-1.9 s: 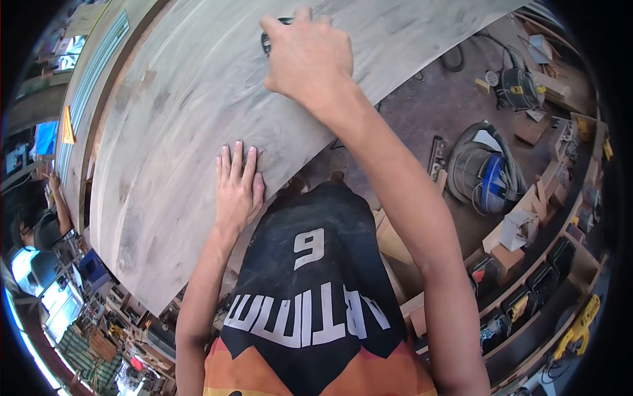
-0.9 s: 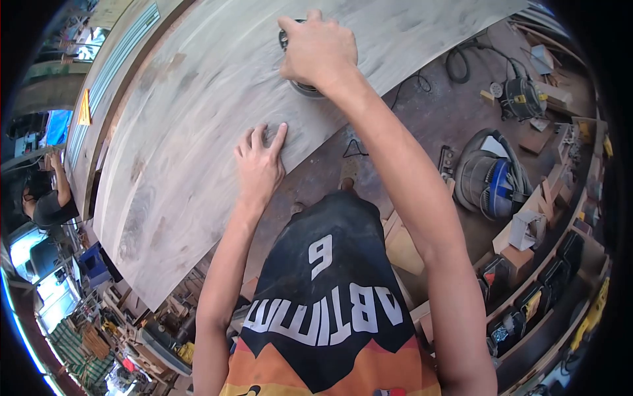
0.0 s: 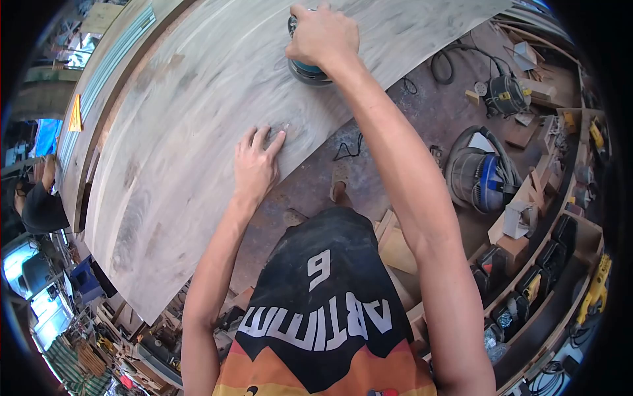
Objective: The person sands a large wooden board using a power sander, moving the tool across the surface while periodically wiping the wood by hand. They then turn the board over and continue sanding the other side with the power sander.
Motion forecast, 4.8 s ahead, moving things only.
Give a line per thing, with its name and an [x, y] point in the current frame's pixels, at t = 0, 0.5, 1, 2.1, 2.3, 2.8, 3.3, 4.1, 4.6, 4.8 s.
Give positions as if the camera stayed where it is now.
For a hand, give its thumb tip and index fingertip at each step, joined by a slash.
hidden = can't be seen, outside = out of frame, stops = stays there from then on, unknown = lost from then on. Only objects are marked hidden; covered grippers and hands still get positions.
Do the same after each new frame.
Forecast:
teal corded orbital sander: [310, 57] [297, 74] [269, 95] [255, 125] [244, 113] [220, 123] [293, 121] [254, 141] [262, 136] [256, 111]
left hand: [269, 154]/[282, 133] [273, 118]/[248, 108] [175, 136]/[184, 134] [178, 140]/[178, 157] [179, 141]/[185, 144] [184, 136]/[187, 127] [181, 136]/[190, 135] [187, 136]/[194, 136] [183, 133]/[193, 135] [178, 132]/[190, 138]
right hand: [303, 39]/[304, 25] [285, 65]/[283, 35] [266, 80]/[266, 58] [251, 112]/[244, 83] [240, 108]/[234, 78] [216, 116]/[211, 89] [291, 116]/[294, 85] [261, 140]/[250, 114] [265, 133]/[257, 106] [259, 110]/[252, 83]

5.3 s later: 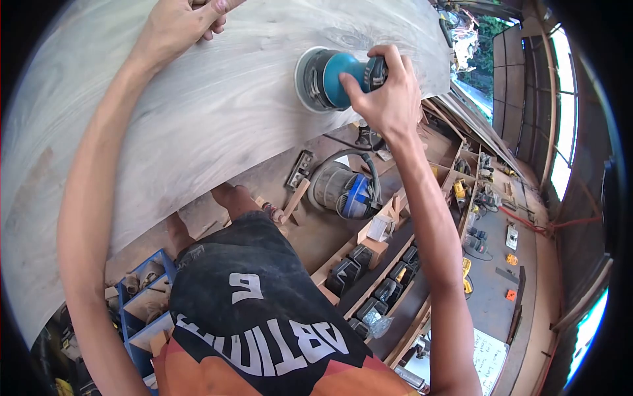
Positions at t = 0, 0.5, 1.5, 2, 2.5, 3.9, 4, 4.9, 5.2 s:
teal corded orbital sander: [339, 79] [339, 85] [333, 66] [333, 80] [321, 76] [388, 53] [384, 61] [332, 106] [323, 110]
left hand: outside/[220, 7] outside [241, 16]/[244, 16] [238, 10]/[235, 12] [235, 11]/[228, 11] [313, 147]/[317, 99] [331, 228]/[329, 192] [255, 20]/outside [252, 20]/outside
right hand: [350, 73]/[374, 50] [347, 77]/[372, 55] [341, 65]/[367, 42] [340, 76]/[368, 53] [341, 67]/[367, 44] [407, 39]/[414, 34] [396, 52]/[409, 43] [346, 109]/[362, 83] [337, 115]/[353, 85]

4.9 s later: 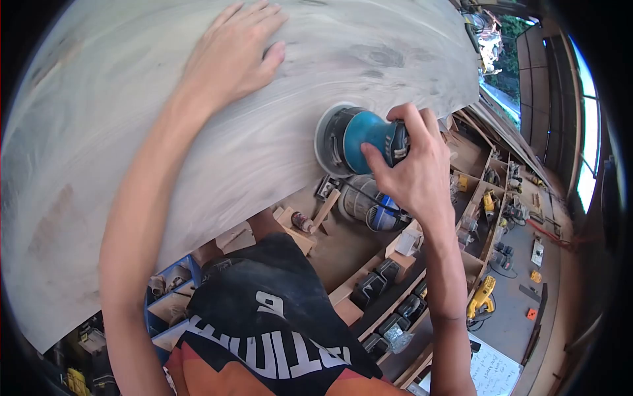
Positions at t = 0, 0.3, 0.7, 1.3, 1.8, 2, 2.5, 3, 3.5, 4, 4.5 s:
teal corded orbital sander: [362, 141] [352, 147] [347, 146] [423, 71] [440, 91] [437, 90] [431, 92] [403, 116] [330, 175] [188, 260] [192, 249]
left hand: [275, 43]/[280, 15] [271, 45]/[277, 18] [272, 39]/[276, 11] [382, 208]/[393, 177] [337, 158]/[338, 119] [321, 132]/[306, 97] [378, 195]/[395, 170] [301, 202]/[330, 167] [155, 272]/[142, 253] [157, 291]/[146, 287] [124, 258]/[115, 240]
right hand: [376, 144]/[393, 115] [367, 151]/[383, 120] [363, 155]/[377, 125] [434, 61]/[442, 46] [449, 82]/[453, 66] [442, 80]/[451, 67] [440, 83]/[448, 65] [413, 109]/[426, 84] [337, 176]/[351, 137] [200, 257]/[171, 237] [200, 247]/[182, 219]

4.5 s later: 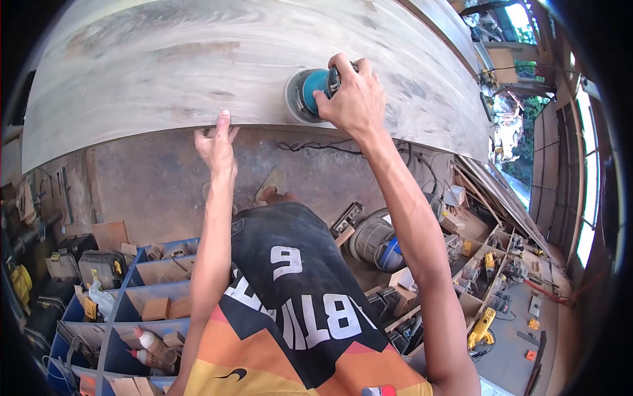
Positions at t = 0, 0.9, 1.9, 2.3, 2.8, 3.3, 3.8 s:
teal corded orbital sander: [316, 92] [289, 95] [360, 87] [397, 88] [348, 101] [276, 96] [284, 93]
left hand: [225, 111]/[212, 111] [226, 110]/[214, 113] [214, 116]/[185, 94] [350, 201]/[362, 188] [284, 186]/[289, 170] [217, 108]/[206, 109] [220, 109]/[207, 111]
right hand: [321, 93]/[332, 67] [295, 92]/[305, 62] [365, 79]/[378, 61] [401, 81]/[412, 66] [349, 104]/[354, 77] [289, 91]/[295, 62] [302, 87]/[303, 59]

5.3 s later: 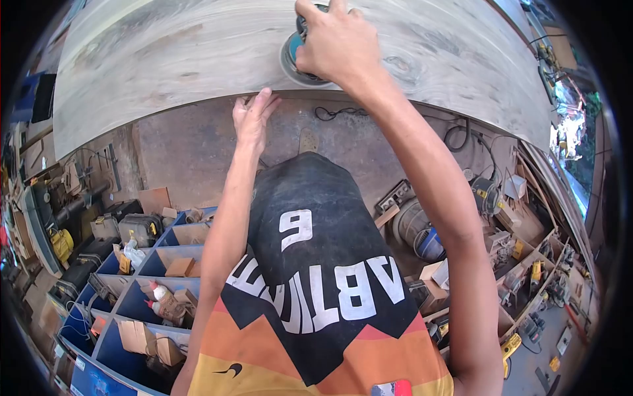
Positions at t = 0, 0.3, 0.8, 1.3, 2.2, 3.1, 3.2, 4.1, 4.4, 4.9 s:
teal corded orbital sander: [305, 49] [252, 56] [241, 72] [343, 60] [470, 72] [432, 19] [426, 8] outside outside outside
left hand: [266, 91]/[256, 88] [231, 104]/[246, 93] [231, 104]/[252, 93] [289, 98]/[289, 104] [410, 89]/[413, 60] [366, 2]/outside [375, 3]/outside outside stops
right hand: [311, 37]/[306, 18] [256, 40]/[250, 22] [247, 55]/[243, 33] [341, 60]/[345, 28] [477, 66]/[487, 56] [436, 14]/[453, 9] [432, 5]/outside outside outside outside

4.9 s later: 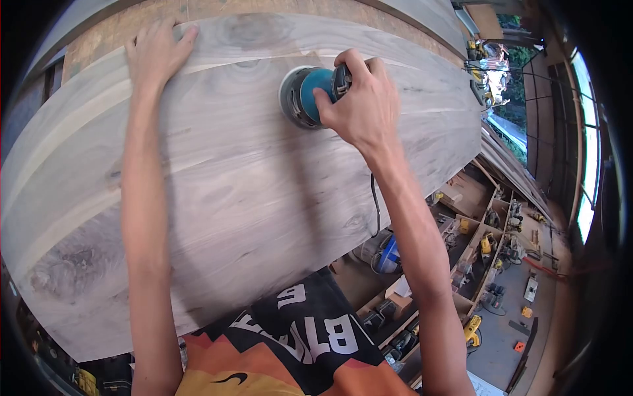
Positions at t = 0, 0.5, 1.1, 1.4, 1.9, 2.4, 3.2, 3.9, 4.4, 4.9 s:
teal corded orbital sander: [314, 94] [318, 74] [332, 137] [339, 118] [340, 135] [333, 136] [321, 111] [334, 114] [322, 111] [371, 163]
left hand: [193, 29]/[174, 23] [196, 26]/[177, 21] [193, 29]/[176, 23] [193, 28]/[177, 23] [193, 27]/[176, 23] [192, 28]/[176, 23] [192, 29]/[177, 24] [190, 30]/[177, 25] [193, 28]/[182, 28] [211, 200]/[246, 223]
right hand: [325, 86]/[339, 63] [325, 70]/[342, 47] [343, 135]/[353, 107] [349, 121]/[359, 96] [351, 137]/[358, 110] [343, 136]/[350, 109] [335, 116]/[346, 92] [343, 108]/[353, 84] [334, 109]/[344, 85] [376, 159]/[393, 140]

